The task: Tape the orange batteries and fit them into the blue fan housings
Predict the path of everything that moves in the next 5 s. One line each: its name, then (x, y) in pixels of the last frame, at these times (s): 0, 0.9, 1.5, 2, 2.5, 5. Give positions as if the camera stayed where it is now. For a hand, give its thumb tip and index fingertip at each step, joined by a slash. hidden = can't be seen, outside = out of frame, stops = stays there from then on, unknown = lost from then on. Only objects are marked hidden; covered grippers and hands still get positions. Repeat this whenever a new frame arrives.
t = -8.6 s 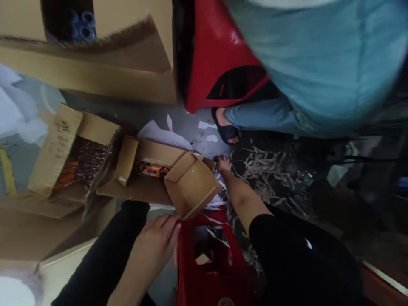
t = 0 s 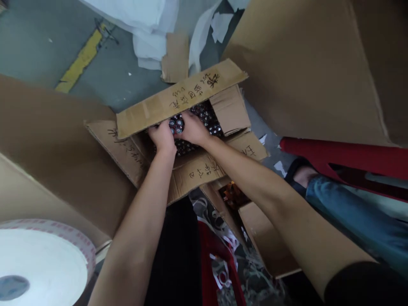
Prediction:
small open cardboard box: (266, 236) (266, 236) (270, 229) (255, 204) (251, 205) (251, 205)
large bunch of orange batteries: (177, 125) (284, 238) (269, 211) (256, 204) (235, 192) (235, 192)
left hand: (166, 118)/(163, 111) (289, 236)/(285, 223) (263, 209)/(258, 202) (251, 190)/(247, 193) (192, 137)/(194, 135) (172, 135)/(164, 139)
right hand: (172, 136)/(173, 116) (277, 245)/(285, 228) (300, 239)/(302, 228) (276, 205)/(278, 195) (206, 140)/(205, 139) (188, 135)/(187, 131)

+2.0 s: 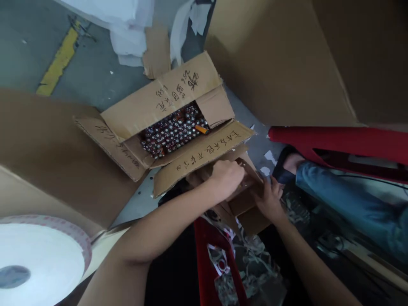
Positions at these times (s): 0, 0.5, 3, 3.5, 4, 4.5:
small open cardboard box: (244, 192) (231, 190) stops
large bunch of orange batteries: (242, 191) (218, 181) (218, 181) (218, 181) (218, 181) hidden
small bunch of orange batteries: hidden hidden hidden (230, 171) (222, 195) (222, 195)
left hand: (236, 178)/(233, 182) (177, 131)/(179, 130) (160, 132)/(152, 136) (159, 130)/(155, 130) (156, 133)/(153, 131) (158, 127)/(152, 125)
right hand: (262, 191)/(264, 182) (192, 134)/(191, 134) (175, 130)/(174, 127) (216, 170)/(206, 162) (191, 149)/(189, 147) (158, 126)/(171, 127)

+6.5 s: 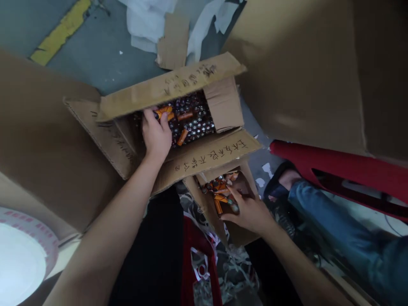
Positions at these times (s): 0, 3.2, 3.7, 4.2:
left hand: (164, 119)/(160, 113) (143, 123)/(131, 108) (167, 112)/(143, 90) (198, 131)/(209, 127)

